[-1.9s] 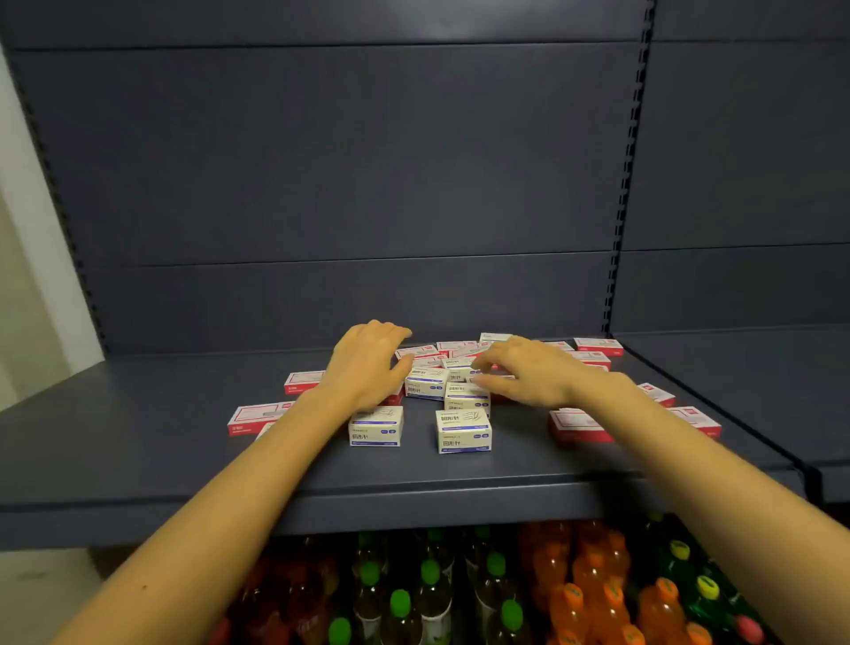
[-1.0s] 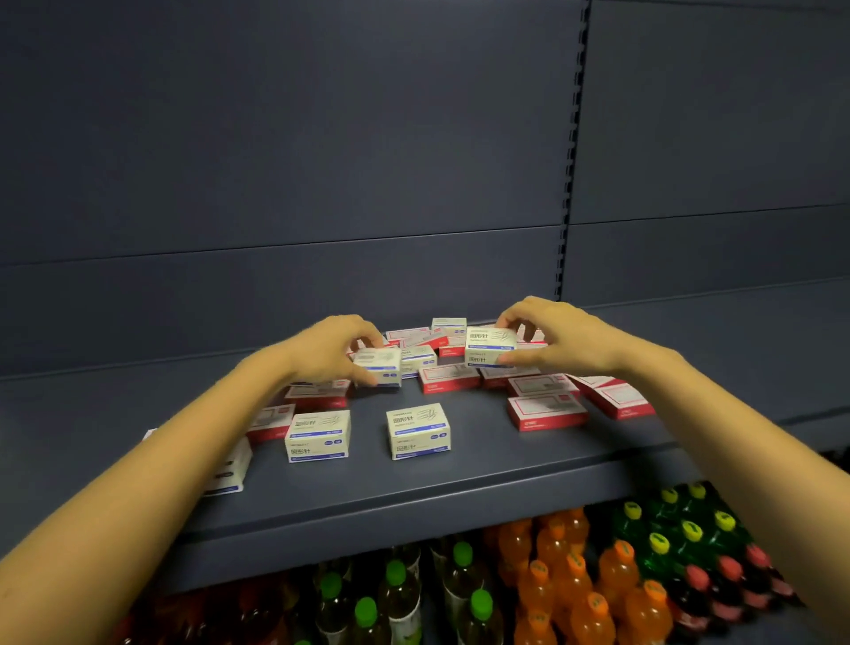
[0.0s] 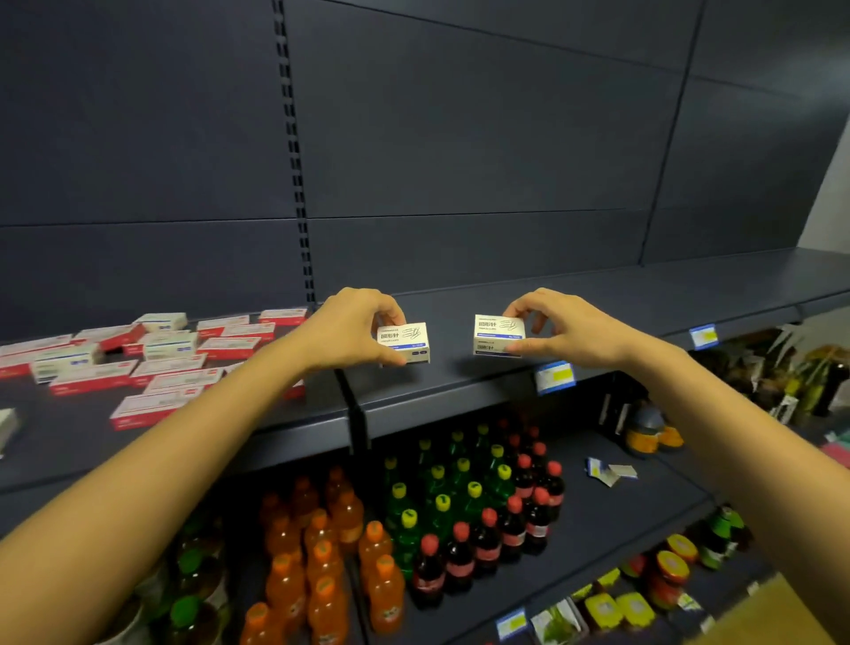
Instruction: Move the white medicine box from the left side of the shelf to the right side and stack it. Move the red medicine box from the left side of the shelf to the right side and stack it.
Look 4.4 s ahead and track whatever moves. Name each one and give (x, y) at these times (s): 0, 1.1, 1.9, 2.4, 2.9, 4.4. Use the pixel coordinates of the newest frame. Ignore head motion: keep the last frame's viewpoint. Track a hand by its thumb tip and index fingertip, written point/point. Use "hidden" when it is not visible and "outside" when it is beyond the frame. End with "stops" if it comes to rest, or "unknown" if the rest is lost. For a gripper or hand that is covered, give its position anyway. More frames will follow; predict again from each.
white and blue medicine box: (404, 343) (493, 328) stops
white and blue medicine box: (498, 335) (527, 322) stops
red and white medicine box: (150, 410) (150, 410) (150, 410) (150, 410) (157, 407) (653, 307)
red and white medicine box: (294, 390) (294, 390) (294, 390) (270, 387) (296, 368) (710, 307)
left hand: (407, 359)/(406, 328) (501, 333)/(482, 309) (228, 375)/(202, 364) (127, 405)/(122, 379) (141, 424)/(145, 395) (652, 317)/(632, 302)
right hand: (506, 347)/(501, 320) (535, 324)/(517, 307) (328, 348)/(309, 332) (266, 398)/(271, 370) (292, 378)/(297, 351) (722, 312)/(710, 297)

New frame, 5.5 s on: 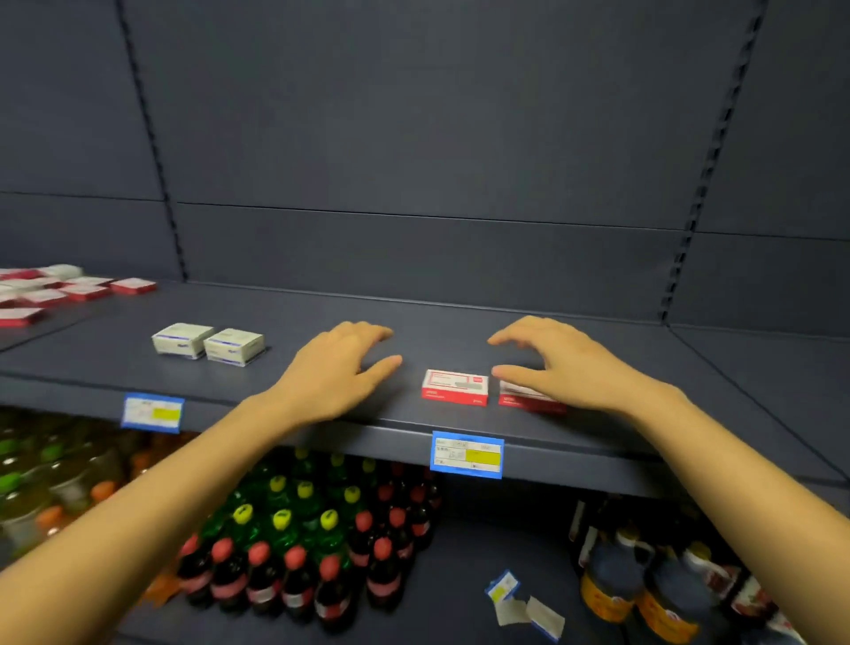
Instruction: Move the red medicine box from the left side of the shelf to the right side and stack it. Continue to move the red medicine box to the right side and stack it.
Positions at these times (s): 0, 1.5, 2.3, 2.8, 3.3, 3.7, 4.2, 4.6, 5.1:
red and white medicine box: outside outside outside outside (32, 312) (166, 363) (375, 383) (455, 367) (456, 379)
red and white medicine box: (4, 320) (4, 320) (25, 304) (7, 311) (52, 343) (194, 425) (447, 435) (530, 378) (526, 383)
left hand: (399, 354)/(392, 327) outside outside outside outside/(29, 294) (122, 376)/(154, 341) (342, 394)/(357, 359) (435, 373)/(437, 347) (439, 349)/(434, 336)
right hand: (491, 369)/(483, 338) outside outside/(40, 293) outside/(22, 302) (22, 358)/(81, 328) (166, 446)/(232, 404) (430, 457)/(479, 409) (522, 393)/(542, 365) (521, 387)/(523, 356)

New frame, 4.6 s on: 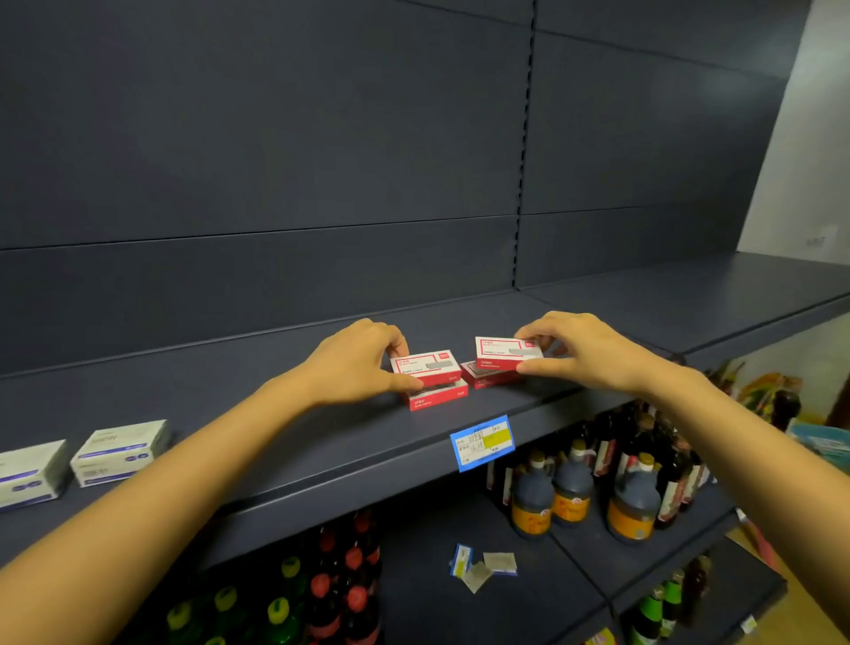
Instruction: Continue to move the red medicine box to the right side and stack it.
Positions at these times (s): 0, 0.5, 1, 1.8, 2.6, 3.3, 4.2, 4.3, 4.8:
red and white medicine box: (507, 352) (486, 362) hidden hidden hidden hidden hidden hidden hidden
red and white medicine box: outside outside outside outside outside outside outside outside (94, 374)
left hand: (423, 379)/(406, 355) (420, 355)/(399, 345) (210, 406)/(178, 399) unknown
right hand: (513, 367)/(507, 340) (496, 364)/(476, 339) (336, 379)/(302, 352) outside outside outside outside outside (76, 394)/(107, 363)

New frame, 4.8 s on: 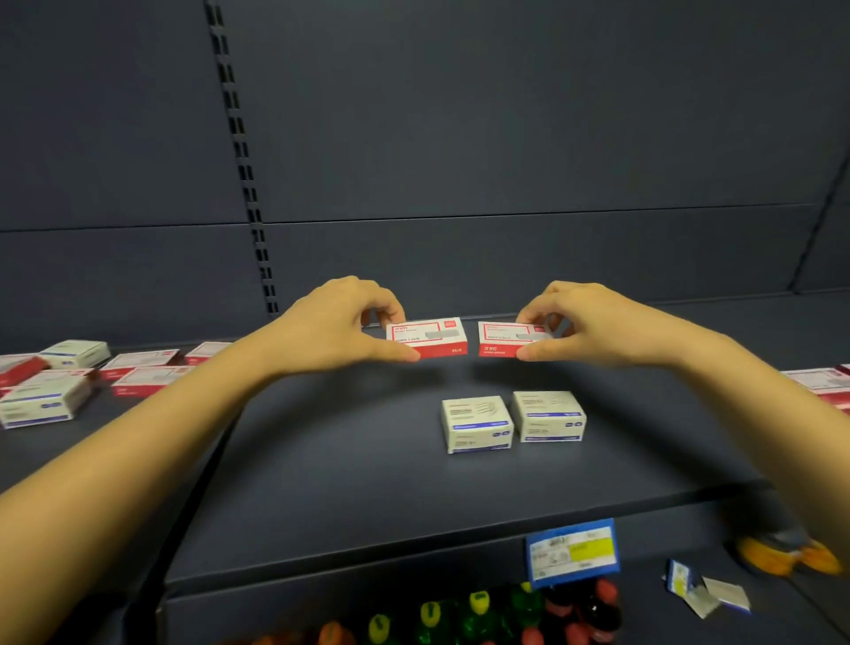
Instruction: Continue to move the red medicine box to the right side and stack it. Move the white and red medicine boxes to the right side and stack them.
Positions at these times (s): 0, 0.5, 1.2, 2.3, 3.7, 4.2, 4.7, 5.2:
red and white medicine box: (426, 338) (609, 329) (821, 375) hidden hidden hidden hidden (816, 377)
red and white medicine box: (513, 339) (687, 331) outside hidden hidden hidden hidden hidden
white and blue medicine box: (45, 399) (45, 399) (45, 399) (45, 399) (45, 399) (48, 401) (92, 369) (329, 381)
red and white medicine box: (150, 380) (150, 380) (150, 380) (150, 380) (160, 380) (168, 369) (240, 359) (445, 330)
left hand: (422, 352)/(411, 325) (611, 343)/(584, 318) (841, 386)/(783, 361) (452, 363)/(427, 361) outside (31, 418)/(57, 375) (84, 392)/(90, 350) (333, 403)/(333, 357)
right hand: (514, 356)/(510, 330) (699, 347)/(677, 325) outside (594, 338)/(557, 311) (143, 389)/(182, 351) (143, 383)/(181, 347) (217, 374)/(250, 337) (450, 345)/(454, 316)

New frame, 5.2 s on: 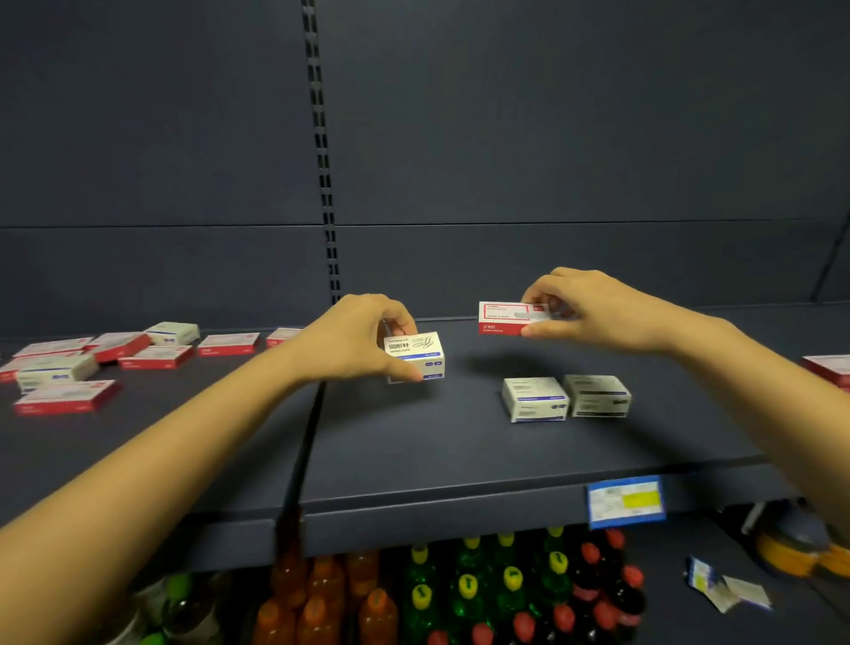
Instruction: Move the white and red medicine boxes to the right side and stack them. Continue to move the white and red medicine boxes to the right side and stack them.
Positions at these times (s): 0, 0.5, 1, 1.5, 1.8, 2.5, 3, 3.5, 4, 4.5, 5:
white and blue medicine box: (414, 356) (474, 408) stops
red and white medicine box: (511, 318) (592, 329) (708, 328) outside outside hidden hidden hidden hidden hidden hidden
red and white medicine box: (66, 396) (66, 396) (66, 396) (66, 396) (66, 396) (66, 396) (66, 396) (66, 396) (58, 399) (107, 363) (145, 355)
left hand: (423, 373)/(419, 337) (504, 393)/(482, 375) (587, 310)/(570, 295) (669, 321)/(642, 311) (660, 321)/(632, 313) (438, 370)/(409, 360) (166, 435)/(150, 421) outside outside (33, 386)/(60, 351) (35, 371)/(60, 336)
right hand: (519, 329)/(519, 307) (591, 341)/(583, 317) (710, 339)/(693, 315) outside/(833, 337) outside/(812, 325) (546, 355)/(514, 332) (290, 396)/(277, 374) (109, 396)/(112, 371) (42, 413)/(89, 378) (94, 377)/(132, 346) (133, 369)/(174, 337)

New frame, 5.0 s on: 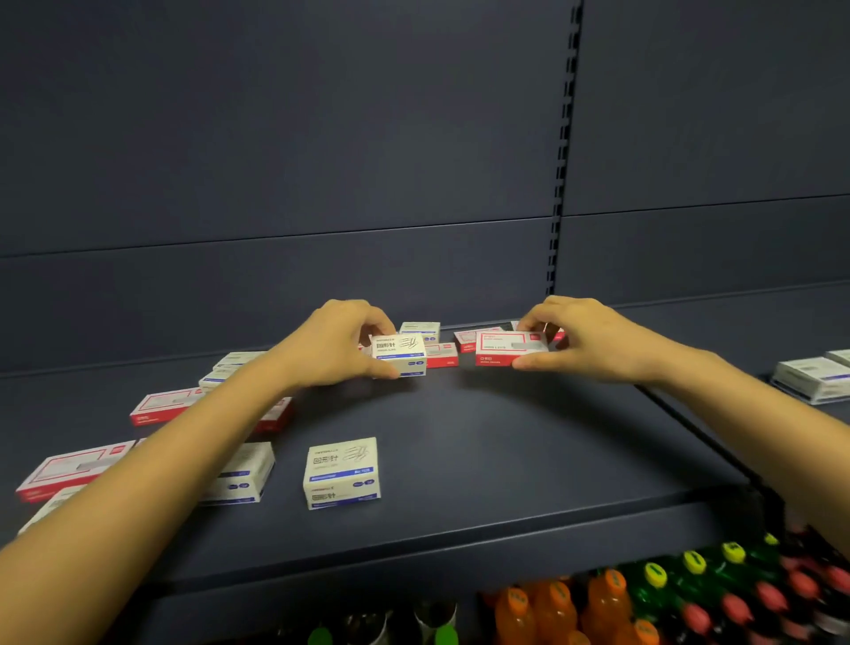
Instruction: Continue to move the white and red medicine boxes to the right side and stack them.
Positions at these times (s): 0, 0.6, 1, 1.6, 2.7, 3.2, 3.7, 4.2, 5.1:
white and blue medicine box: (398, 355) (644, 342) (805, 344) (832, 359) (826, 356) (826, 356) (826, 356) (826, 356) hidden
red and white medicine box: (510, 348) (757, 325) outside outside outside outside hidden hidden hidden
left hand: (403, 371)/(400, 336) (666, 362)/(640, 328) (841, 361)/(796, 331) outside/(828, 312) outside outside (819, 367)/(753, 352) (542, 501)/(482, 487) (220, 422)/(212, 404)
right hand: (509, 362)/(511, 331) (765, 339)/(739, 310) outside/(849, 297) outside outside outside outside/(839, 304) (634, 417)/(594, 388) (351, 503)/(333, 443)

